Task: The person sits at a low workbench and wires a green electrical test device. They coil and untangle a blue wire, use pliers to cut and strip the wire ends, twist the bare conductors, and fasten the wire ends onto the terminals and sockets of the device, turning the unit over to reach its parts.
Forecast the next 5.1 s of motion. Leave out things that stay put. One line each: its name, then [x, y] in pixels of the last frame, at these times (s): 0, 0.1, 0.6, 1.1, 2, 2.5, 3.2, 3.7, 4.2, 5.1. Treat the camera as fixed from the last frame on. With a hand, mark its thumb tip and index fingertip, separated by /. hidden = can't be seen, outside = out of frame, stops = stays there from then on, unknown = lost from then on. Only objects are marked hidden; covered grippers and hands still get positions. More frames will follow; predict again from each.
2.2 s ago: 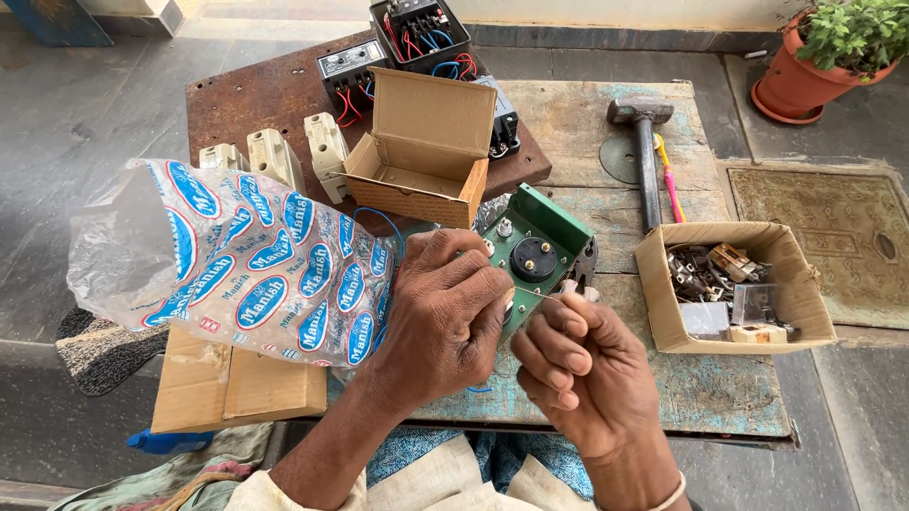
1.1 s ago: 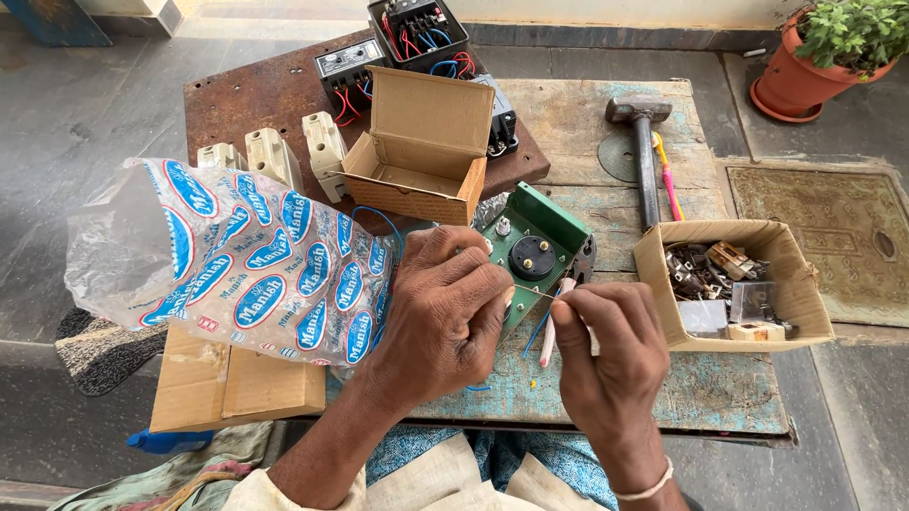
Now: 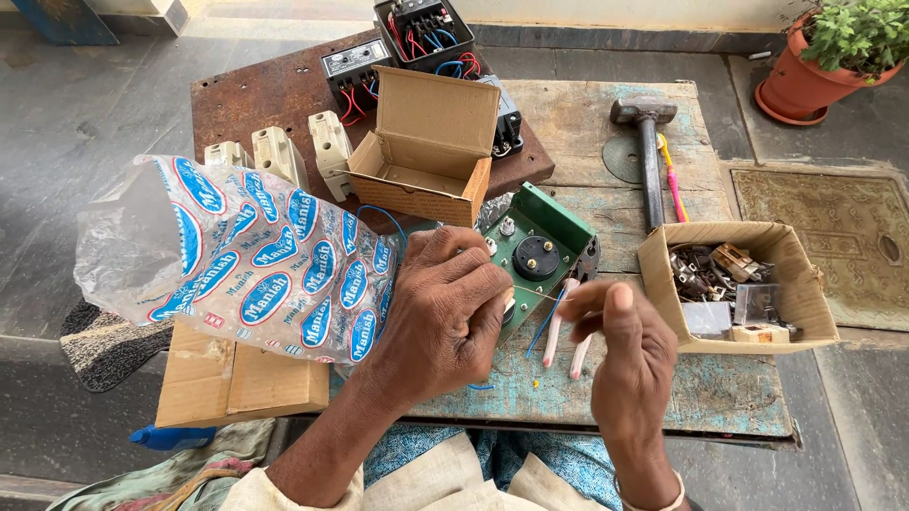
thin stripped copper wire: [537, 292] [536, 291] [549, 294] [535, 297] [526, 302] [520, 305] [527, 325] [530, 296] [563, 297] [554, 311]
left hand: [508, 295]/[505, 294] [510, 294]/[507, 291] [529, 306]/[528, 298] [500, 312]/[516, 299] [512, 320]/[522, 325] [471, 294]/[489, 289] [484, 310]/[499, 304] [478, 306]/[491, 297] [535, 309]/[549, 296] [528, 331]/[526, 325]
right hand: [606, 294]/[576, 304] [579, 299]/[587, 288] [617, 277]/[592, 294] [573, 280]/[548, 278] [640, 250]/[604, 279] [556, 302]/[532, 322] [560, 324]/[548, 347] [608, 282]/[602, 337] [588, 287]/[577, 328] [586, 282]/[563, 311]

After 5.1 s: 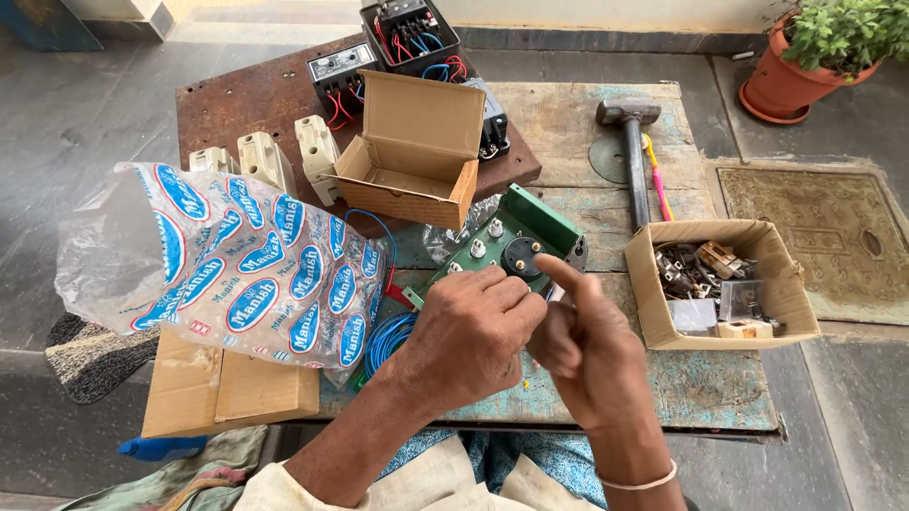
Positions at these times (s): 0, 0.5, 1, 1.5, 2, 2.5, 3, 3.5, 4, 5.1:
thin stripped copper wire: [547, 309] [543, 316] [545, 308] [547, 300] [549, 291] [546, 293] [537, 294] stops
left hand: [522, 328]/[520, 323] [506, 318]/[508, 321] [533, 314]/[549, 282] [533, 309]/[518, 315] [525, 298]/[524, 299] [522, 295]/[523, 301] stops
right hand: [579, 280]/[556, 308] [564, 308]/[561, 352] [573, 292]/[562, 334] [558, 297]/[540, 315] [594, 306]/[588, 281] [596, 293]/[564, 288] [580, 289]/[561, 311] [570, 297]/[550, 317] [576, 300]/[558, 308] [539, 299]/[581, 264]

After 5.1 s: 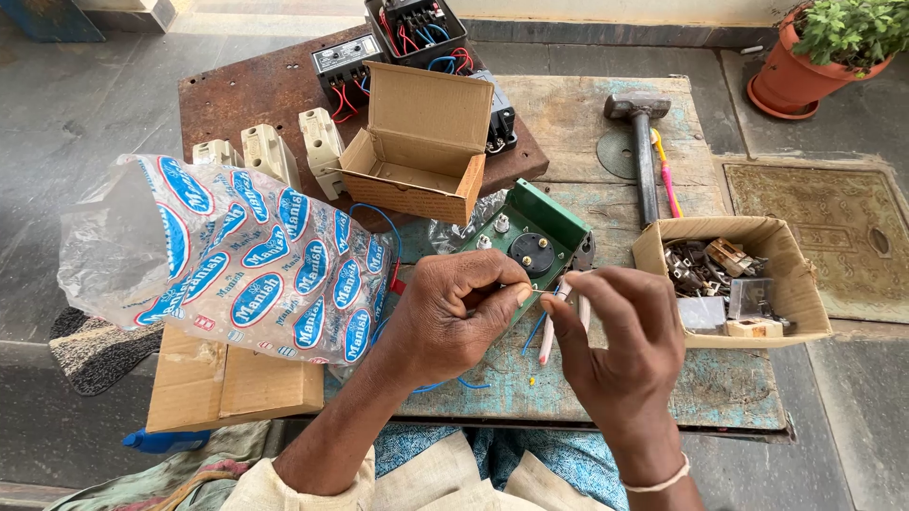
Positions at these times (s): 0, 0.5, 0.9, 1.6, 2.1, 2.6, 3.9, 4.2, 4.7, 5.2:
green electrical test device: [527, 255] [527, 255] [527, 255] [527, 255] [527, 255] [527, 255] [527, 255] [527, 255] [527, 255] [508, 275]
thin stripped copper wire: [544, 292] [547, 294] [547, 296] [538, 286] [530, 298] [522, 310] [513, 284] [521, 295] [528, 288] [504, 287]
short blue wire piece: [534, 332] [534, 332] [534, 332] [534, 332] [534, 332] [534, 332] [541, 327] [542, 327] [590, 289] [597, 287]
left hand: [524, 295]/[523, 302] [521, 295]/[521, 304] [528, 297]/[523, 294] [508, 298]/[512, 293] [500, 315]/[513, 307] [479, 303]/[495, 292] [486, 296]/[481, 300] [487, 304]/[484, 311] [498, 298]/[494, 306] [481, 299]/[476, 302]
right hand: [545, 303]/[589, 268] [598, 296]/[571, 318] [594, 289]/[573, 316] [588, 263]/[575, 274] [558, 284]/[557, 242] [557, 310]/[545, 276] [569, 276]/[580, 272] [564, 271]/[573, 275] [621, 226]/[624, 240] [564, 244]/[587, 234]

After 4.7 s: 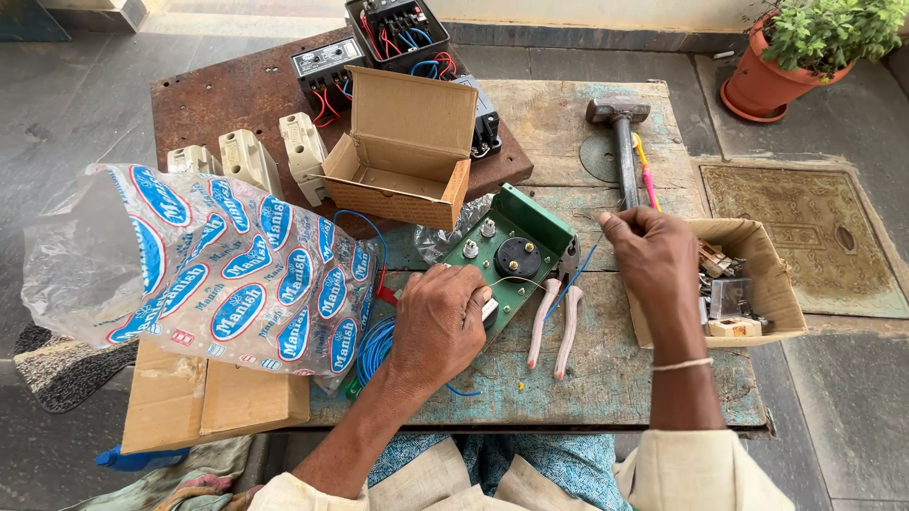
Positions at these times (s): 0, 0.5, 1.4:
green electrical test device: [507, 265] [498, 265] [538, 296]
thin stripped copper wire: [514, 280] [490, 281] [518, 253]
short blue wire piece: [574, 278] [581, 276] [597, 272]
left hand: [485, 292]/[482, 300] [468, 294]/[463, 297] [489, 270]/[485, 270]
right hand: [602, 215]/[605, 229] [547, 235]/[569, 225] [535, 213]/[528, 200]

